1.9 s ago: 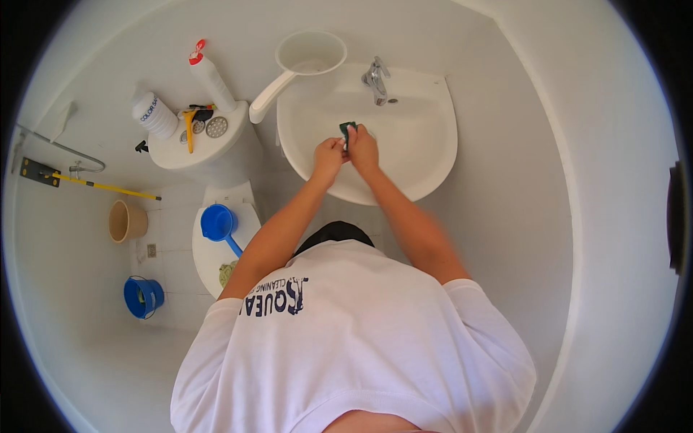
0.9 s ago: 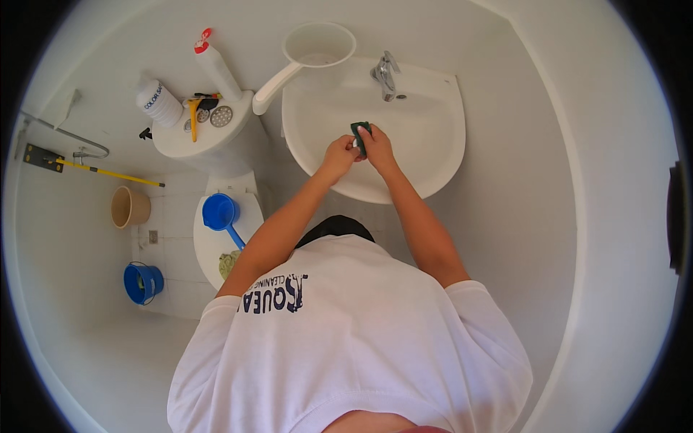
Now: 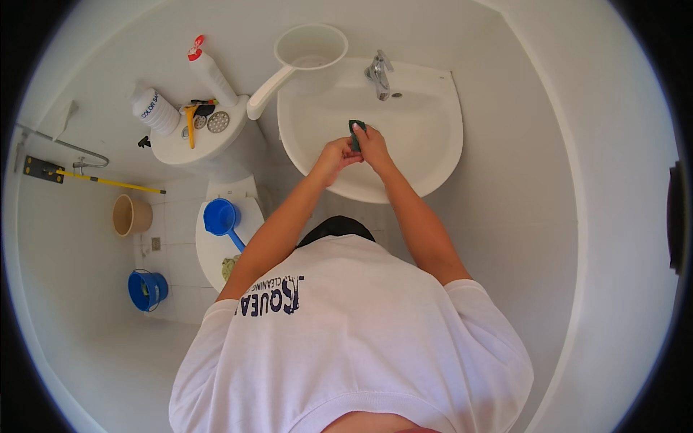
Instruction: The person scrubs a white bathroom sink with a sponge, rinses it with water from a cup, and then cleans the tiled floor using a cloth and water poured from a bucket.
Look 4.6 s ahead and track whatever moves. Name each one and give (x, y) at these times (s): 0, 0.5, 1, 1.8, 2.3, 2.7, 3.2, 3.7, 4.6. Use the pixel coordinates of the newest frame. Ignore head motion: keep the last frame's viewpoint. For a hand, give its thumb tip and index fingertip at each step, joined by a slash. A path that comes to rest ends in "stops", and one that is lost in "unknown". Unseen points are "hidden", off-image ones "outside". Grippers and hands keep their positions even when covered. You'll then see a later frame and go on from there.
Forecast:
dark green scouring sponge: (356, 134) (349, 132) (348, 131) (401, 140) (401, 140) (401, 140) (391, 134) (380, 109) (370, 107)
small metal sink drain stopper: hidden hidden hidden (336, 135) (372, 119) (369, 119) (364, 119) (349, 120) hidden
left hand: (346, 142)/(359, 144) (321, 120)/(356, 137) (319, 122)/(353, 135) (330, 128)/(338, 131) (376, 117)/(376, 115) (381, 115)/(383, 120) (356, 114)/(368, 114) (343, 118)/(353, 116) (359, 111)/(375, 119)
right hand: (349, 133)/(352, 131) (344, 128)/(348, 126) (342, 128)/(347, 124) (391, 119)/(393, 119) (381, 66)/(367, 51) (404, 72)/(403, 75) (388, 136)/(384, 130) (388, 106)/(374, 104) (369, 118)/(370, 113)

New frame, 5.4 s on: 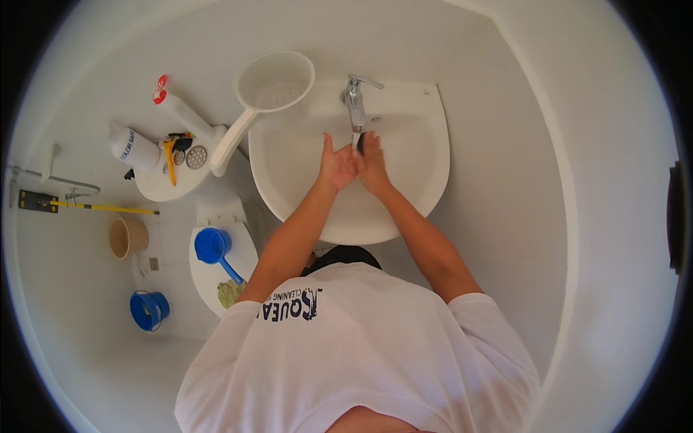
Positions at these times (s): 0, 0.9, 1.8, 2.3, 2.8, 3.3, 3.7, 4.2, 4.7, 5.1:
dark green scouring sponge: (361, 143) (346, 151) (371, 159) (350, 155) (374, 140) (379, 160) hidden hidden hidden (357, 169)
small metal sink drain stopper: hidden hidden (360, 150) (331, 154) (353, 156) (347, 155) hidden hidden hidden hidden
left hand: (322, 133)/(363, 137) (320, 132)/(365, 136) (347, 134)/(367, 142) (325, 137)/(339, 138) (351, 136)/(367, 135) (347, 141)/(358, 138) (346, 144)/(355, 144) (333, 138)/(351, 139) (334, 136)/(354, 146) (348, 151)/(351, 150)
right hand: (345, 158)/(359, 136) (346, 164)/(357, 140) (383, 142)/(364, 144) (355, 145)/(354, 143) (379, 137)/(380, 138) (377, 144)/(377, 146) (347, 141)/(350, 137) (341, 140)/(350, 140) (343, 139)/(347, 137) (342, 137)/(338, 141)

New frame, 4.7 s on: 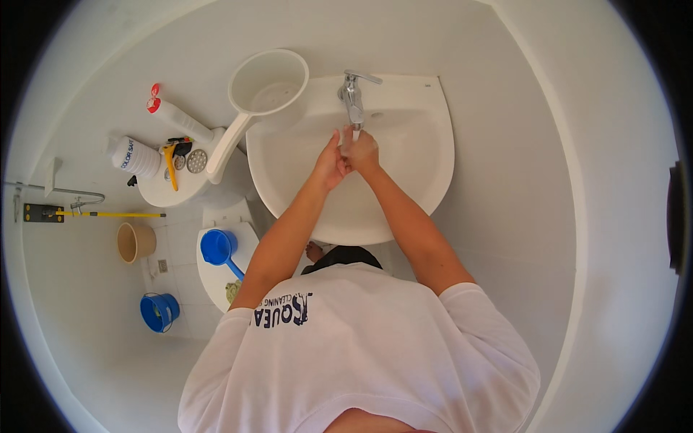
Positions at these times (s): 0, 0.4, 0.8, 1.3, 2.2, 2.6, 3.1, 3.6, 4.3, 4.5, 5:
small metal sink drain stopper: hidden hidden (361, 136) (366, 155) (411, 67) hidden hidden hidden hidden hidden hidden
white door with metal knob: hidden hidden hidden hidden outside outside outside outside (368, 432) (377, 432) (401, 403)
left hand: (338, 132)/(359, 142) (352, 147)/(356, 146) (371, 140)/(374, 137) (365, 153)/(362, 149) (255, 313)/(255, 312) (256, 388)/(257, 390) (283, 388)/(285, 394) (286, 351)/(290, 353) (308, 294)/(313, 296) (321, 291)/(326, 293) (295, 344)/(297, 347)
right hand: (347, 134)/(352, 133) (345, 133)/(342, 137) (381, 86)/(385, 70) (373, 129)/(373, 112) (407, 64)/(417, 65) (419, 105)/(430, 104) (230, 231)/(230, 229) (166, 215)/(169, 217) (148, 218)/(152, 220) (150, 214)/(154, 216) (168, 241)/(171, 242)

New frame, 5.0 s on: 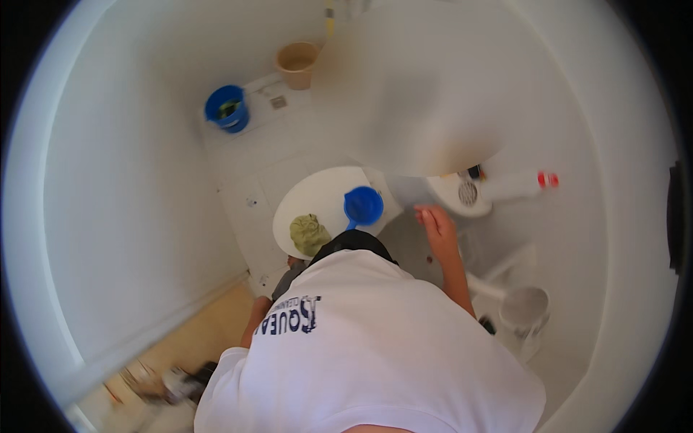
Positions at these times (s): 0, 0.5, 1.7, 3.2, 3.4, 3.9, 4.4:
dark green scouring sponge: (487, 325) (487, 325) (487, 325) (314, 232) (320, 231) (327, 232) (336, 234)
white plastic water dipper: (523, 309) (523, 309) (526, 316) (250, 245) (252, 245) (253, 222) (201, 172)
light green cloth: (309, 234) (309, 234) (309, 234) (309, 234) (310, 234) (308, 213) (313, 213)
left hand: (278, 304)/(271, 304) (310, 220)/(303, 201) (498, 316)/(491, 318) (261, 265)/(262, 273) (267, 272)/(263, 273) (268, 250)/(265, 250) (220, 200)/(216, 200)
right hand: (424, 212)/(417, 210) (482, 339)/(498, 342) (486, 332)/(476, 328) (305, 241)/(314, 228) (306, 242)/(312, 228) (320, 219)/(320, 210) (322, 213)/(327, 208)

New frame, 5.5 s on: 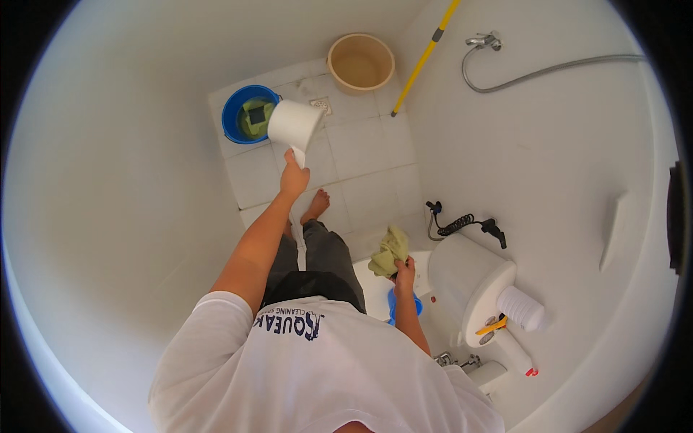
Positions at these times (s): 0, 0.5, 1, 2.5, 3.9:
dark green scouring sponge: hidden hidden hidden (298, 134) (294, 158)
white plastic water dipper: (295, 124) (282, 114) (301, 95) (370, 69) (361, 99)
light green cloth: (389, 252) (392, 204) (325, 126) (326, 138) (308, 148)
left hand: (303, 169)/(289, 151) (294, 142)/(292, 147) (322, 124)/(323, 123) (333, 132)/(322, 143) (318, 152)/(309, 155)
right hand: (396, 261)/(399, 255) (399, 208)/(404, 204) (332, 131)/(335, 130) (378, 86)/(382, 81) (372, 116)/(374, 118)

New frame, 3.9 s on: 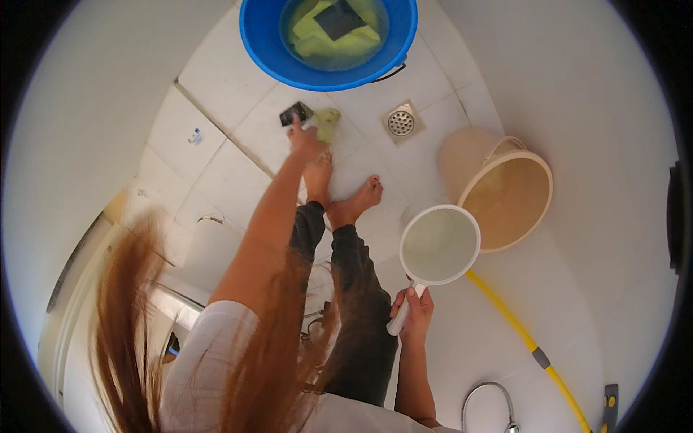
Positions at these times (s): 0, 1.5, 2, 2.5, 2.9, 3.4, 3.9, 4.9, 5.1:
dark green scouring sponge: (295, 115) hidden (271, 146) (291, 176) hidden hidden hidden hidden hidden
white plastic water dipper: (439, 245) (401, 200) (488, 187) (497, 203) (454, 236) (472, 171) (380, 159) (196, 120) (189, 135)
light green cloth: (324, 124) hidden (288, 113) (299, 142) (285, 201) (267, 218) (290, 224) (303, 210) (285, 218)
blue bucket with soaking cloths: (328, 29) (328, 29) (325, 15) (309, 52) (286, 131) (252, 155) (283, 139) (236, 169) (233, 175)
left hand: (323, 146)/(312, 131) (377, 183)/(373, 162) (291, 64)/(297, 92) (279, 112)/(297, 119) (266, 172)/(280, 185) (244, 189)/(256, 203) (274, 215)/(287, 209) (273, 202)/(290, 195) (258, 213)/(272, 202)
right hand: (410, 287)/(407, 282) (399, 260)/(425, 240) (477, 207)/(478, 212) (477, 247)/(476, 240) (442, 293)/(466, 272) (451, 240)/(468, 218) (362, 166)/(354, 165) (240, 166)/(248, 176) (218, 168)/(228, 178)

